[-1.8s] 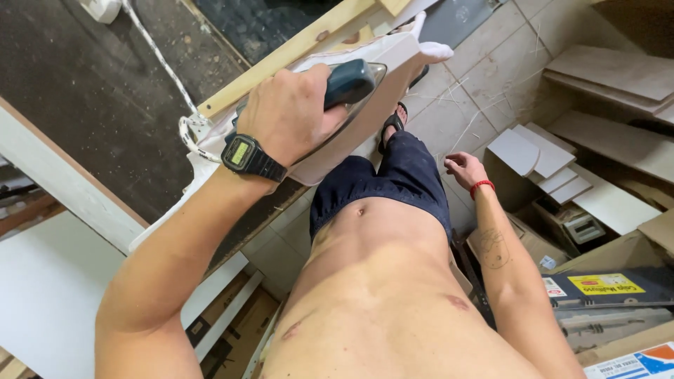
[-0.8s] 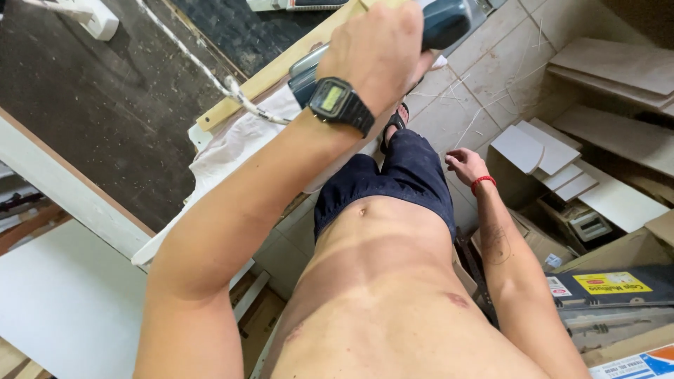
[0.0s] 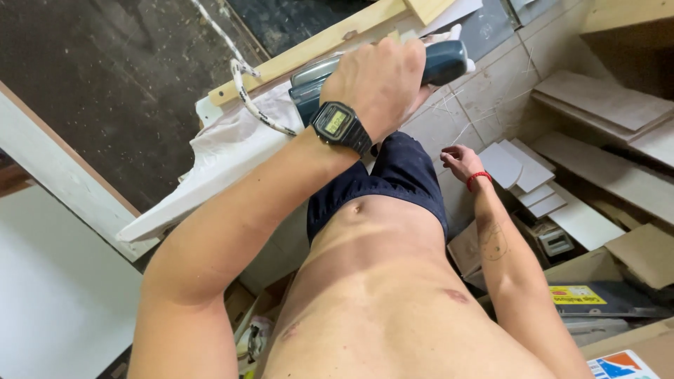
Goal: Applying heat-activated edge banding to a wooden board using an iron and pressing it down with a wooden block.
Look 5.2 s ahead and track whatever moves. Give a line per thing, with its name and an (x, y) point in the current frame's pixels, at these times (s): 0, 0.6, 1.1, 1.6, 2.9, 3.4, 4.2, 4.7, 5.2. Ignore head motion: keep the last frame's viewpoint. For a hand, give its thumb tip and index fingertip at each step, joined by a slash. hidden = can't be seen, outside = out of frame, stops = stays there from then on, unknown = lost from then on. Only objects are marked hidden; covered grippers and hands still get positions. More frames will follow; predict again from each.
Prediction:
dark teal clothes iron: (377, 80) (273, 152) (194, 195) (137, 226) (153, 215) (221, 174) (337, 106) (403, 56) (439, 32)
left hand: (428, 84)/(407, 65) (315, 163)/(297, 149) (234, 207)/(220, 188) (175, 228)/(156, 216) (195, 225)/(176, 211) (263, 186)/(237, 172) (378, 113)/(359, 91) (472, 60)/(424, 42) (482, 27)/(475, 16)
right hand: (442, 155)/(440, 154) (414, 155)/(416, 150) (399, 155)/(401, 148) (395, 160)/(394, 155) (399, 167)/(397, 160) (404, 171)/(405, 165) (424, 171)/(423, 170) (429, 164)/(427, 165) (428, 159)/(428, 155)

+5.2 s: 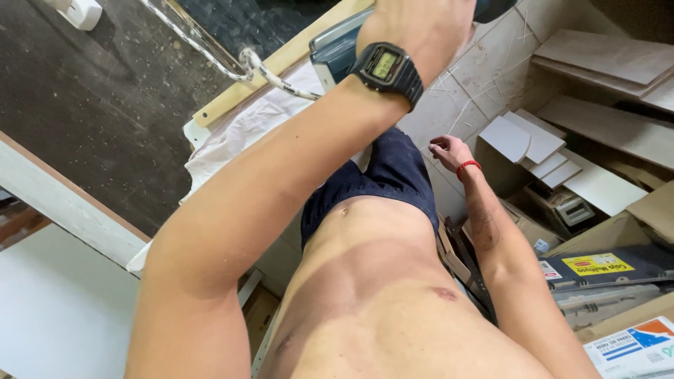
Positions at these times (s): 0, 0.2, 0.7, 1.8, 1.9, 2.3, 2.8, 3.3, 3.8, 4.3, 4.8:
dark teal clothes iron: (411, 23) (403, 25) (309, 103) (130, 258) (125, 263) (121, 266) (127, 268) (149, 256) (200, 219) (259, 168) (327, 114)
left hand: (455, 11)/(445, 2) (442, 20)/(427, 16) (352, 97)/(335, 96) (162, 252)/(147, 238) (158, 259)/(143, 242) (160, 264)/(134, 261) (166, 270)/(145, 260) (188, 261)/(165, 251) (242, 224)/(214, 218) (297, 176)/(269, 168) (370, 122)/(340, 111)
right hand: (427, 147)/(427, 142) (429, 147)/(427, 142) (418, 145)/(419, 139) (389, 156)/(388, 152) (386, 158)/(385, 154) (392, 166)/(391, 161) (389, 164)/(391, 156) (398, 166)/(400, 159) (407, 160)/(408, 155) (420, 153)/(421, 148) (433, 145)/(433, 140)

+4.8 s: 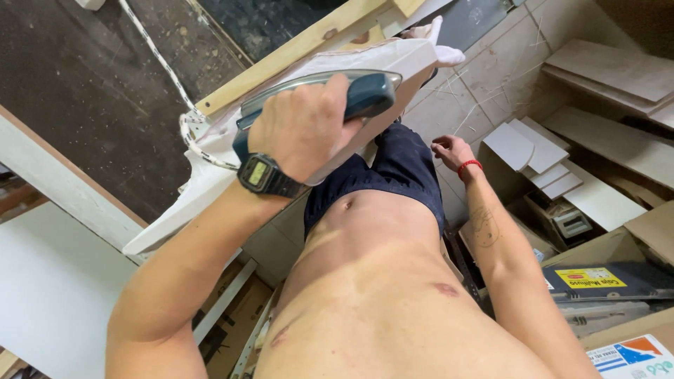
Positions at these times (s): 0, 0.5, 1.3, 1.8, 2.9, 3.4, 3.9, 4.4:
dark teal clothes iron: (318, 108) (383, 57) (334, 103) (206, 185) (124, 246) (165, 216) (245, 155) (353, 69)
left hand: (361, 119)/(332, 106) (426, 50)/(409, 43) (374, 92)/(381, 100) (237, 185)/(236, 181) (161, 247)/(142, 237) (205, 219)/(177, 214) (291, 164)/(263, 148) (414, 66)/(377, 53)
right hand: (430, 146)/(430, 141) (434, 140)/(433, 140) (427, 142)/(430, 143) (391, 145)/(393, 137) (382, 166)/(383, 161) (394, 164)/(396, 159) (416, 163)/(418, 156) (431, 159)/(430, 157)

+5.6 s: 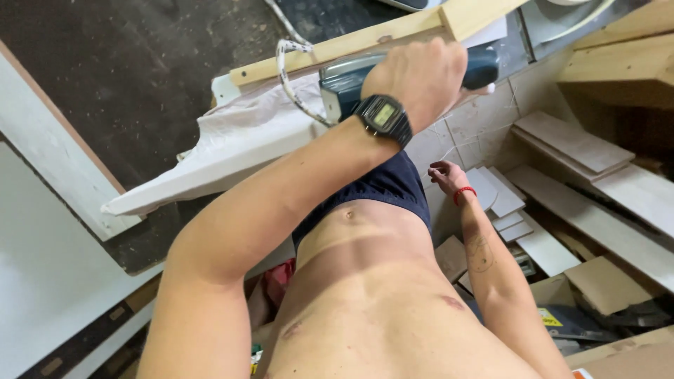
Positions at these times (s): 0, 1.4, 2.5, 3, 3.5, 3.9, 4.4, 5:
dark teal clothes iron: (408, 76) (114, 204) (164, 192) (261, 152) (372, 112) (442, 79) (467, 67) (347, 121)
left hand: (486, 86)/(444, 71) (156, 217)/(141, 197) (204, 212)/(180, 198) (299, 169)/(277, 155) (412, 132)/(394, 115) (485, 92)/(470, 73) (516, 58)/(507, 59) (386, 124)/(377, 125)
right hand: (428, 169)/(428, 169) (381, 180)/(386, 174) (389, 184)/(394, 177) (403, 188)/(404, 182) (419, 186)/(419, 181) (440, 180)/(437, 180) (446, 169)/(444, 169) (421, 168)/(421, 163)

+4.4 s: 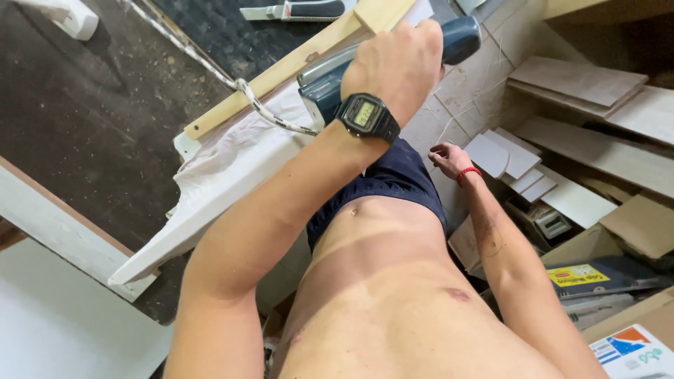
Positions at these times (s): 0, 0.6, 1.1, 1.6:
dark teal clothes iron: (385, 68) (286, 154) (187, 227) (121, 272)
left hand: (429, 46)/(421, 49) (320, 148)/(314, 150) (229, 237)/(210, 223) (156, 279)/(136, 263)
right hand: (430, 154)/(429, 154) (405, 159)/(406, 152) (376, 161)/(379, 153) (368, 171)/(372, 163)

